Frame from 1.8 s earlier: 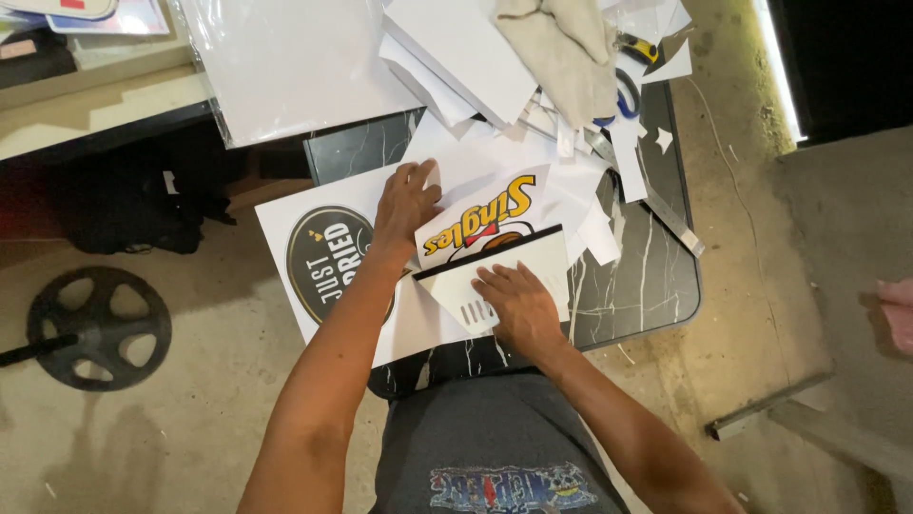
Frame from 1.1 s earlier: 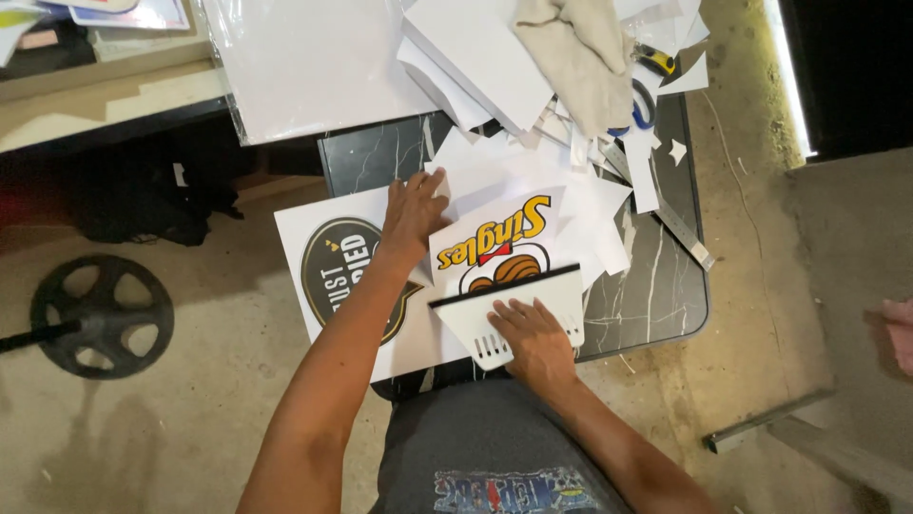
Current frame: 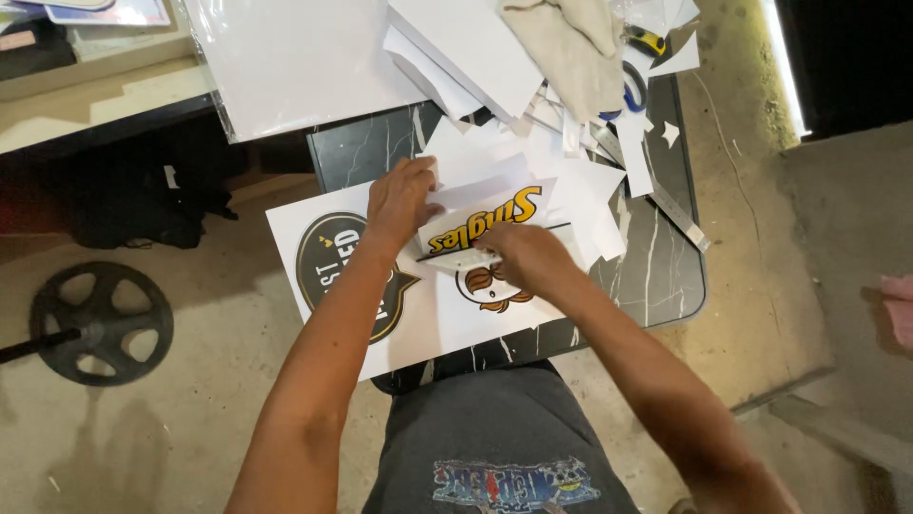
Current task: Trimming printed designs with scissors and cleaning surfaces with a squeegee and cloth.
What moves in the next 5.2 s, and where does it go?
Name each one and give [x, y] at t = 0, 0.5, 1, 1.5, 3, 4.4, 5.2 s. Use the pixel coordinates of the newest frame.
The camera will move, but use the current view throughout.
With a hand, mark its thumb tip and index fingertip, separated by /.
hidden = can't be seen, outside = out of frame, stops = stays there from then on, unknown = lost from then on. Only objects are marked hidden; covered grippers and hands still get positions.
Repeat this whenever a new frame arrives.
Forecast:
white squeegee with black edge: [492, 251] [513, 314] [503, 259] [502, 282] [498, 219] [471, 232] [471, 259]
white backing paper: [474, 188] [479, 192] [481, 184] [473, 177] [362, 170] [438, 335] [438, 335]
left hand: [440, 214]/[432, 196] [433, 198]/[431, 191] [432, 194]/[434, 176] [422, 189]/[434, 175] [361, 203]/[350, 187] [390, 318]/[413, 314] [388, 320]/[416, 312]
right hand: [510, 264]/[485, 248] [528, 332]/[502, 306] [514, 267]/[492, 250] [514, 311]/[492, 281] [504, 250]/[481, 224] [490, 261]/[473, 233] [494, 279]/[471, 255]

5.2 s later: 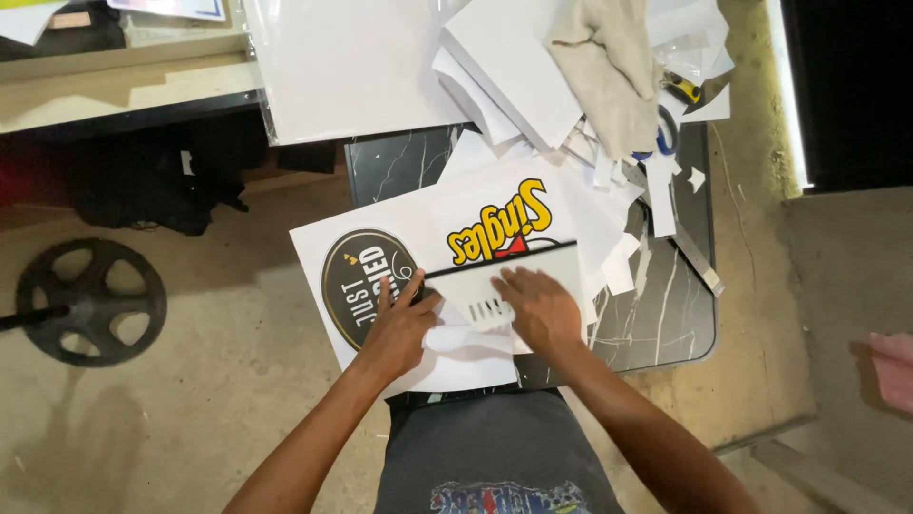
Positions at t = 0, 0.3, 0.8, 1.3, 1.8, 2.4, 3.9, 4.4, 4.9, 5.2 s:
white squeegee with black edge: [502, 283] [492, 219] [608, 208] [649, 303] [628, 282] [512, 288] [669, 271] stops
beige cloth: [608, 71] [608, 71] [608, 71] [608, 71] [608, 71] [608, 71] [799, 126] [639, 249] [621, 255] [599, 255]
white board with Just Married and Singles designs: [439, 286] [438, 285] [446, 287] [446, 287] [438, 289] [448, 297] [472, 314] [472, 314] [465, 310] [458, 293]
white backing paper: [464, 357] [464, 357] [453, 290] outside stops
left hand: [409, 333]/[437, 328] [411, 330]/[430, 328] [428, 306]/[409, 289] [530, 33]/[508, 42] [435, 257]/[410, 221] [441, 274]/[433, 233] unknown
right hand: [516, 303]/[497, 277] [507, 229]/[486, 211] [600, 242]/[601, 229] [650, 317]/[649, 307] [631, 291]/[629, 287] [519, 283]/[527, 283] [839, 94]/[840, 84] [542, 250]/[544, 234] [512, 250]/[517, 246] [503, 261]/[495, 248]

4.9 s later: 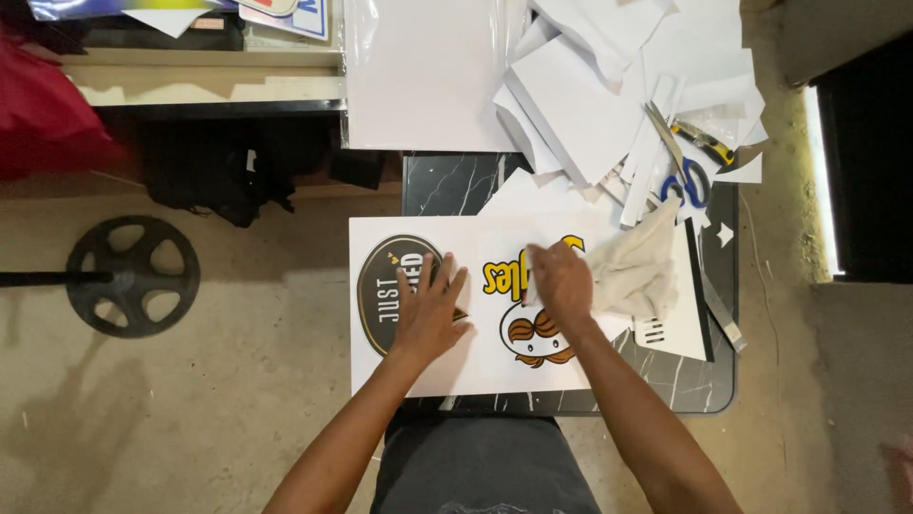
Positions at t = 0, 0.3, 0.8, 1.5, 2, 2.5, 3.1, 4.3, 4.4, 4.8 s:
beige cloth: [628, 274] [607, 271] [608, 264] [596, 268] [600, 270] [593, 263] [590, 267] [593, 264] [590, 266] [583, 265]
white board with Just Married and Singles designs: [474, 304] [463, 279] stops
left hand: [478, 320]/[470, 270] [476, 339]/[464, 264] [474, 334]/[463, 259] [474, 330]/[473, 261] stops
right hand: [525, 257]/[530, 255] [515, 267]/[509, 254] [520, 258]/[517, 246] [510, 261]/[504, 237] [516, 263]/[505, 242] [512, 253]/[507, 240] [503, 249]/[500, 241] [499, 249]/[495, 243] [495, 249]/[493, 244] [490, 247]/[487, 244]

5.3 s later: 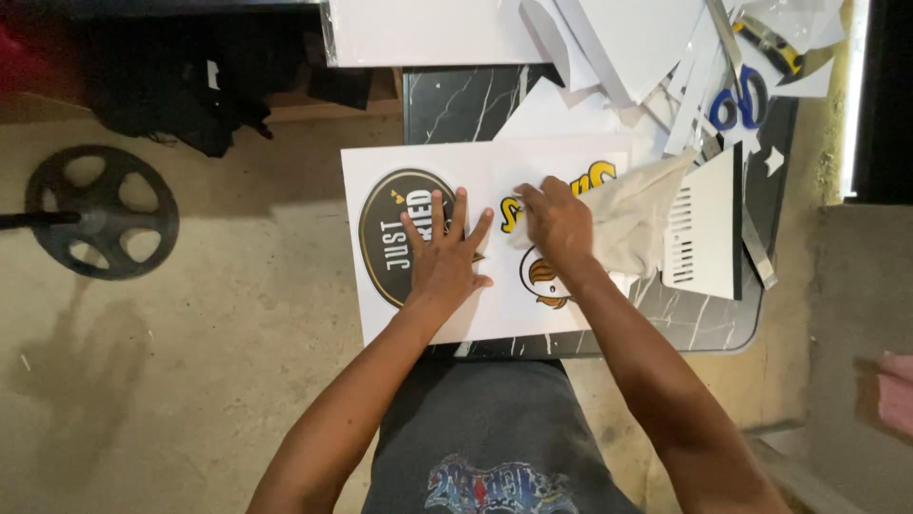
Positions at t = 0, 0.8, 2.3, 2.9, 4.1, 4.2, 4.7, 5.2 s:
beige cloth: [629, 220] [622, 218] [618, 228] [628, 224] [615, 233] [625, 226] [614, 225] [616, 228]
right hand: [525, 200]/[518, 190] [516, 204]/[510, 196] [532, 235]/[513, 205] [543, 208]/[534, 184] [522, 222]/[505, 198] [535, 206]/[522, 183] [527, 216]/[516, 185] [530, 234]/[516, 211]

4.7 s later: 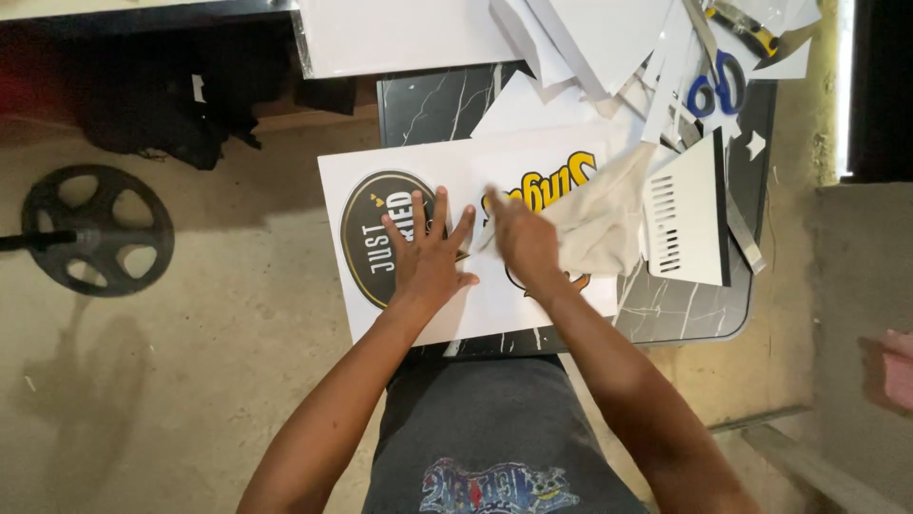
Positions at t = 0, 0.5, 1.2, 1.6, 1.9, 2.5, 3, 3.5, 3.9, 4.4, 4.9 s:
beige cloth: [599, 218] [602, 221] [617, 212] [622, 210] [617, 212] [623, 205] [624, 211] [638, 204] [580, 256] stops
right hand: [512, 213]/[500, 183] [516, 231]/[502, 209] [535, 202]/[527, 184] [536, 209]/[526, 183] [529, 212]/[521, 186] [542, 190]/[535, 163] [553, 202]/[542, 176] [575, 170]/[566, 156] [516, 281]/[504, 259] [510, 269]/[497, 248] [509, 277]/[499, 253]

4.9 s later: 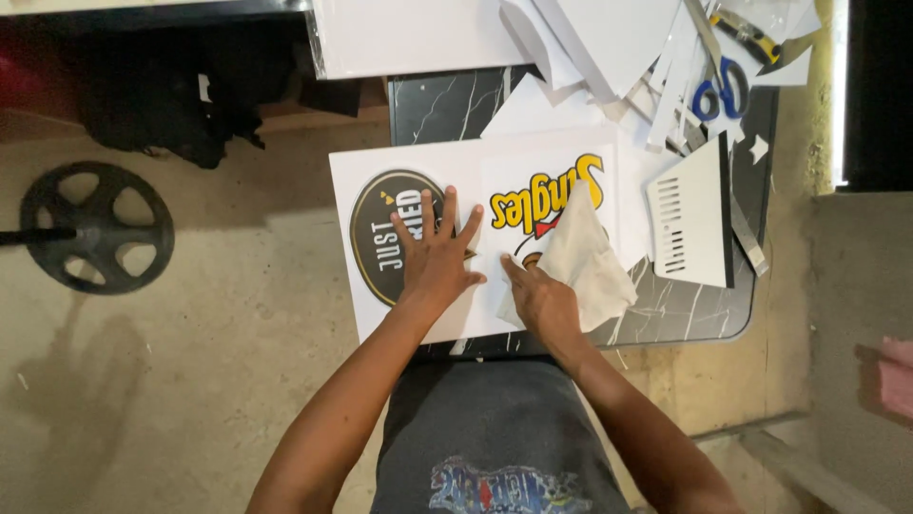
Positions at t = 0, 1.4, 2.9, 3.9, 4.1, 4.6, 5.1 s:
beige cloth: [585, 264] [586, 253] [598, 247] [595, 244] [593, 253] stops
right hand: [514, 284]/[505, 261] [495, 255]/[505, 254] [502, 250]/[511, 250] [494, 235]/[509, 236] [495, 258]/[511, 261] [496, 261]/[512, 262] [498, 270]/[512, 272]

